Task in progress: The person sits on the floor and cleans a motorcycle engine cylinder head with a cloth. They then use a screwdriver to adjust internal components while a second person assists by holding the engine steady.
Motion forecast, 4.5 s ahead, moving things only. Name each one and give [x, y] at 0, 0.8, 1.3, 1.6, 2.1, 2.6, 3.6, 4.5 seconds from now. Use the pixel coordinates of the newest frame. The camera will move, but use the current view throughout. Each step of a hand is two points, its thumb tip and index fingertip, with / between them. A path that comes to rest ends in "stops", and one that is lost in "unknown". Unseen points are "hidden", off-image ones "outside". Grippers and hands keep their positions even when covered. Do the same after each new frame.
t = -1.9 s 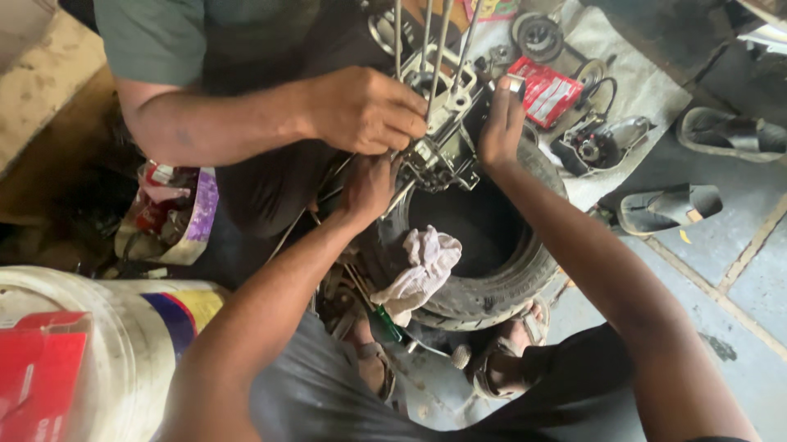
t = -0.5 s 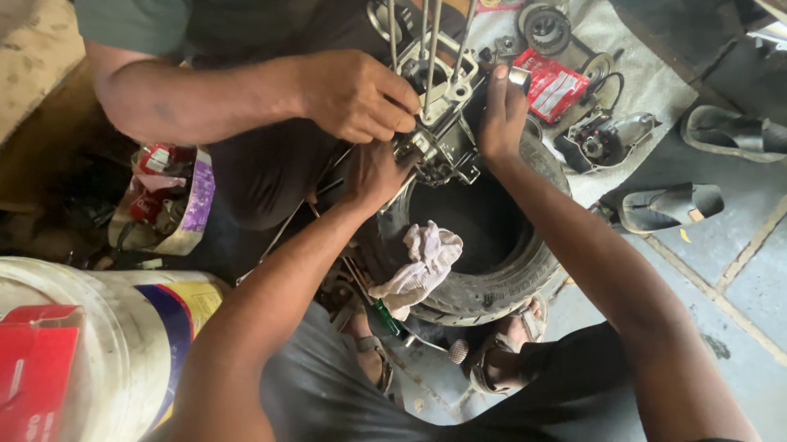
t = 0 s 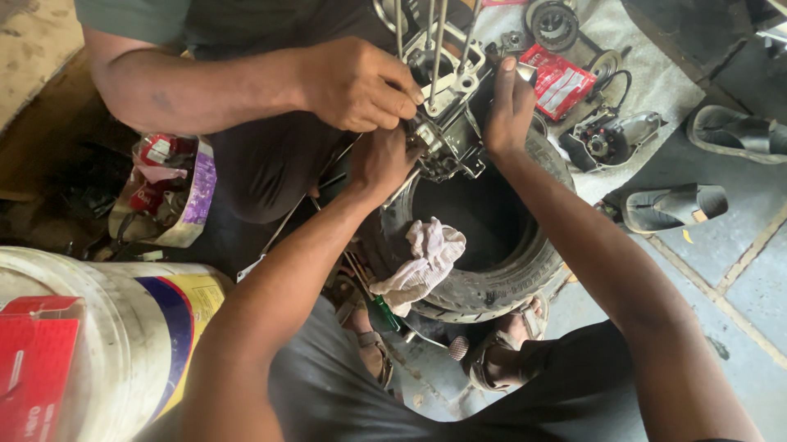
left hand: [422, 151]/[400, 138] [419, 147]/[400, 141] [417, 145]/[395, 145] [418, 147]/[395, 144] [417, 147]/[387, 119] [419, 145]/[388, 119] [421, 147]/[389, 118] [422, 146]/[393, 127]
right hand: [514, 62]/[497, 97] [514, 56]/[497, 93] [507, 60]/[483, 65] [507, 59]/[485, 58] [510, 64]/[496, 97] [509, 61]/[486, 79] [511, 64]/[490, 65] [508, 60]/[487, 81]

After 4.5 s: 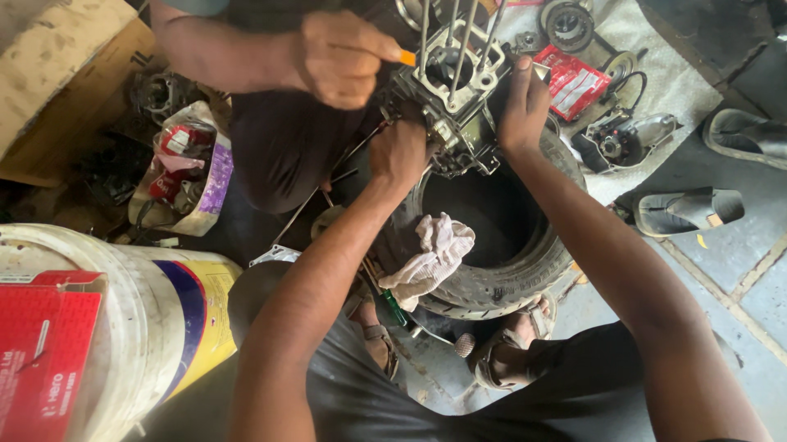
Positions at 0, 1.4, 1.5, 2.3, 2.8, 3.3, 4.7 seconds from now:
left hand: [437, 145]/[410, 125] [432, 138]/[428, 117] [437, 144]/[428, 121] [428, 123]/[426, 120] [429, 136]/[411, 125] [438, 144]/[409, 114] [443, 143]/[410, 115]
right hand: [527, 59]/[504, 81] [527, 68]/[501, 71] [532, 64]/[507, 89] [534, 65]/[512, 89] [531, 60]/[510, 60] stops

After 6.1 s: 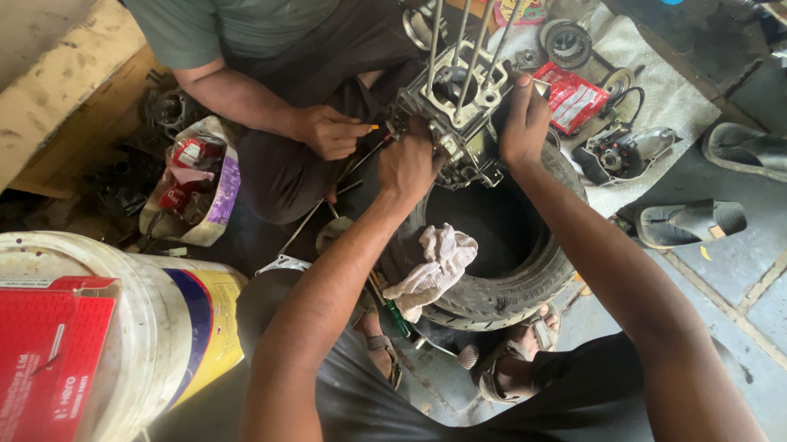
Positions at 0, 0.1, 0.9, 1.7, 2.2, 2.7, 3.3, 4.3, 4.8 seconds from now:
metal engine casing with four long studs: [461, 117] [461, 118] [459, 115] [468, 117] [449, 136] [507, 155] [414, 158] [442, 99] [409, 156]
left hand: [442, 156]/[414, 129] [443, 156]/[413, 129] [444, 157]/[412, 128] [440, 160]/[418, 129] [431, 178]/[410, 167] [448, 248]/[431, 236] [422, 218]/[402, 209] [470, 150]/[437, 154] [298, 139]/[276, 124]
right hand: [529, 77]/[510, 78] [528, 76]/[511, 77] [528, 80]/[511, 79] [538, 83]/[517, 95] [525, 109]/[515, 97] [507, 128]/[512, 123] [433, 128]/[440, 124] [579, 26]/[563, 38] [477, 87]/[478, 92]

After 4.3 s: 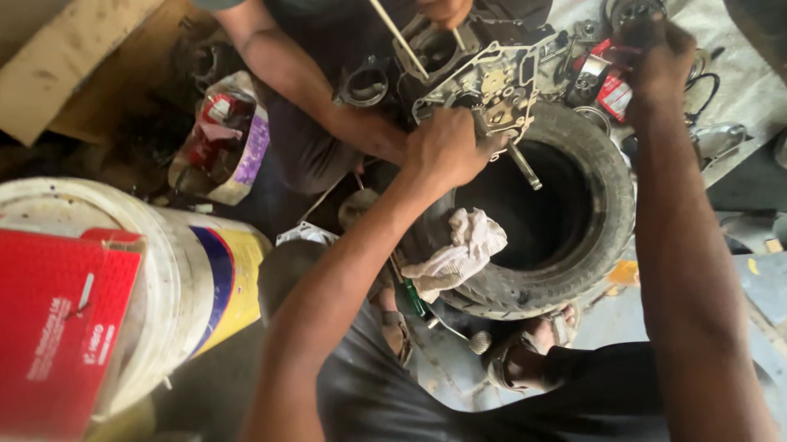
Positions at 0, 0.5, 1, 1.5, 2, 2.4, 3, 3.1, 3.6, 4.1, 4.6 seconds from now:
metal engine casing with four long studs: [486, 76] [441, 135] [452, 136] [440, 148] [440, 144] [436, 143] [435, 143] stops
left hand: [508, 135]/[471, 136] [326, 102]/[305, 83] [260, 127]/[304, 119] [281, 117]/[314, 137] [285, 119]/[312, 135] [294, 126]/[320, 143] [293, 128]/[322, 140] [293, 127]/[323, 139] [293, 124]/[324, 140] [284, 127]/[320, 142] [285, 130]/[316, 139]
right hand: [649, 11]/[628, 24] [527, 67]/[525, 73] [539, 97]/[546, 80] [543, 127]/[543, 107] [555, 133]/[541, 121] [529, 131]/[535, 97] [503, 156]/[504, 99] [495, 156]/[501, 100] [491, 148]/[493, 103] stops

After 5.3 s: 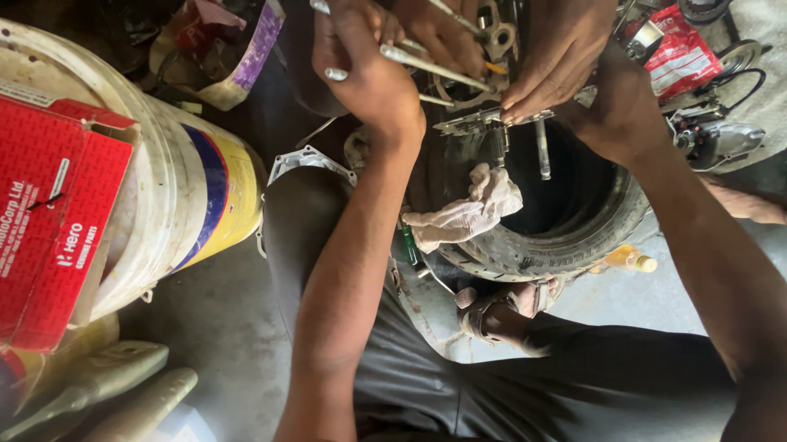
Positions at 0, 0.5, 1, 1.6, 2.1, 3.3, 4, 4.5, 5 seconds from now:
metal engine casing with four long studs: [504, 68] [500, 64] [499, 64] [496, 67] [492, 66] [511, 54] [516, 57] [509, 59] [506, 63]
right hand: [557, 99]/[581, 45] [554, 97]/[579, 42] [552, 94]/[580, 38] [552, 96]/[575, 44] [555, 96]/[572, 52] [556, 95]/[579, 50] [561, 102]/[586, 43] [554, 102]/[567, 53] [551, 100]/[559, 63]

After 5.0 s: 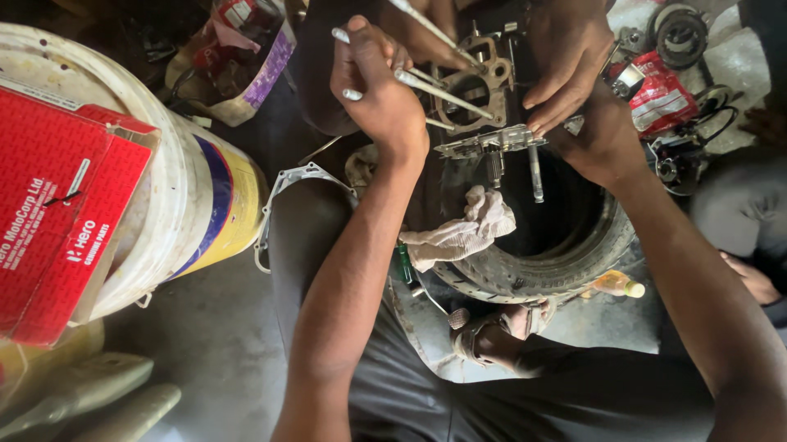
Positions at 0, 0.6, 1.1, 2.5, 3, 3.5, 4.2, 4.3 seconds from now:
metal engine casing with four long studs: [504, 95] [500, 94] [499, 92] [494, 90] stops

